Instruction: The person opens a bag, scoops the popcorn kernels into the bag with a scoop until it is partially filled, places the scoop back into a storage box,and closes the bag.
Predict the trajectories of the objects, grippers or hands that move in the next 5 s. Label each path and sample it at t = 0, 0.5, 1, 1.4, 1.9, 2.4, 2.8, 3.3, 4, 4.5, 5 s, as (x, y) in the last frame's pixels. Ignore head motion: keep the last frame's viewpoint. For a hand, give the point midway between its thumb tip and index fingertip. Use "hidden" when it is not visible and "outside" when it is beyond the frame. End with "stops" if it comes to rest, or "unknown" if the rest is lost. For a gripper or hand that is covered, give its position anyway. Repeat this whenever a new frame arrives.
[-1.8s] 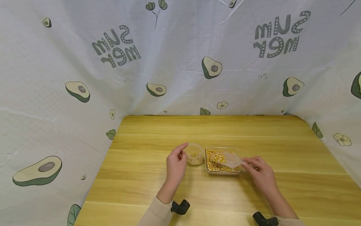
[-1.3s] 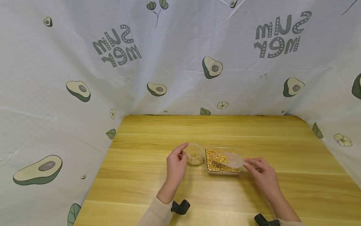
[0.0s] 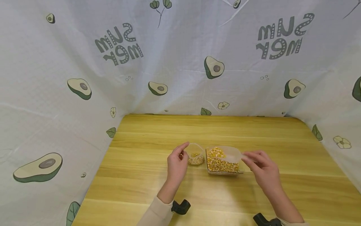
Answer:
translucent plastic scoop: (228, 154) (221, 152) (214, 151) (211, 150) (211, 150) (211, 150) (212, 150) (213, 151) (218, 153) (227, 154) (233, 158)
right hand: (251, 158) (241, 154) (234, 152) (232, 150) (231, 150) (230, 150) (232, 151) (234, 153) (240, 155) (250, 158) (256, 162)

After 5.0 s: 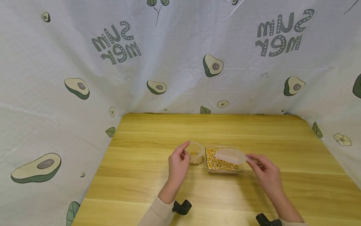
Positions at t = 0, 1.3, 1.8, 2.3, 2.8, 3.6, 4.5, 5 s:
right hand: (255, 160) (264, 160) (267, 158) (259, 160) (254, 159) (251, 159) (253, 160) (254, 162)

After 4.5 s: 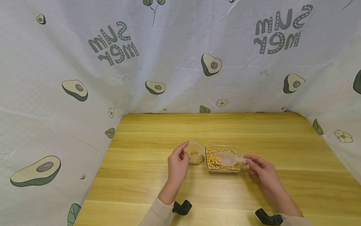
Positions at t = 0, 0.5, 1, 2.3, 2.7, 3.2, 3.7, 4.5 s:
translucent plastic scoop: (227, 159) (228, 158) (229, 157) (223, 149) (215, 149) (212, 149) stops
right hand: (253, 159) (254, 161) (256, 160) (252, 151) (244, 148) (241, 147) stops

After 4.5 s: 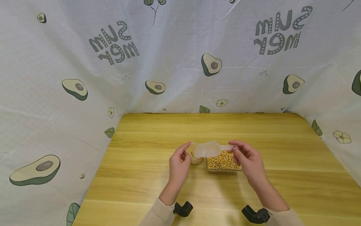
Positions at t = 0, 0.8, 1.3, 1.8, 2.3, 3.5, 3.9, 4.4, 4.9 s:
translucent plastic scoop: (210, 149) (217, 149) (224, 150) (232, 152) (234, 159) (230, 159) (227, 159) stops
right hand: (238, 146) (247, 149) (255, 150) (263, 153) (263, 155) (254, 158) (252, 157) stops

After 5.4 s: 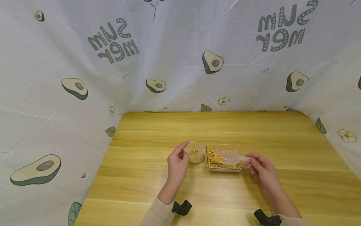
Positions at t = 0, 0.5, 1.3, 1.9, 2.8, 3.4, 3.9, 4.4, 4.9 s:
translucent plastic scoop: (229, 158) (231, 153) (226, 148) (216, 149) (208, 148) (206, 149) (206, 150) (212, 149) (225, 149)
right hand: (256, 158) (259, 155) (255, 149) (244, 148) (237, 145) (233, 148) (235, 149) (242, 149) (257, 151)

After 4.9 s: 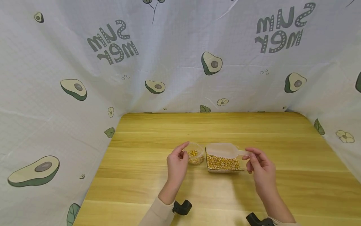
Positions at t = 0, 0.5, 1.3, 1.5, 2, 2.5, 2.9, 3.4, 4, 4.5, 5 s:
translucent plastic scoop: (224, 150) (229, 156) (231, 157) (234, 156) (238, 156) (233, 156) (231, 156) (229, 157) stops
right hand: (256, 152) (259, 158) (260, 158) (263, 157) (263, 156) (255, 158) (255, 159) (251, 161) (246, 161) stops

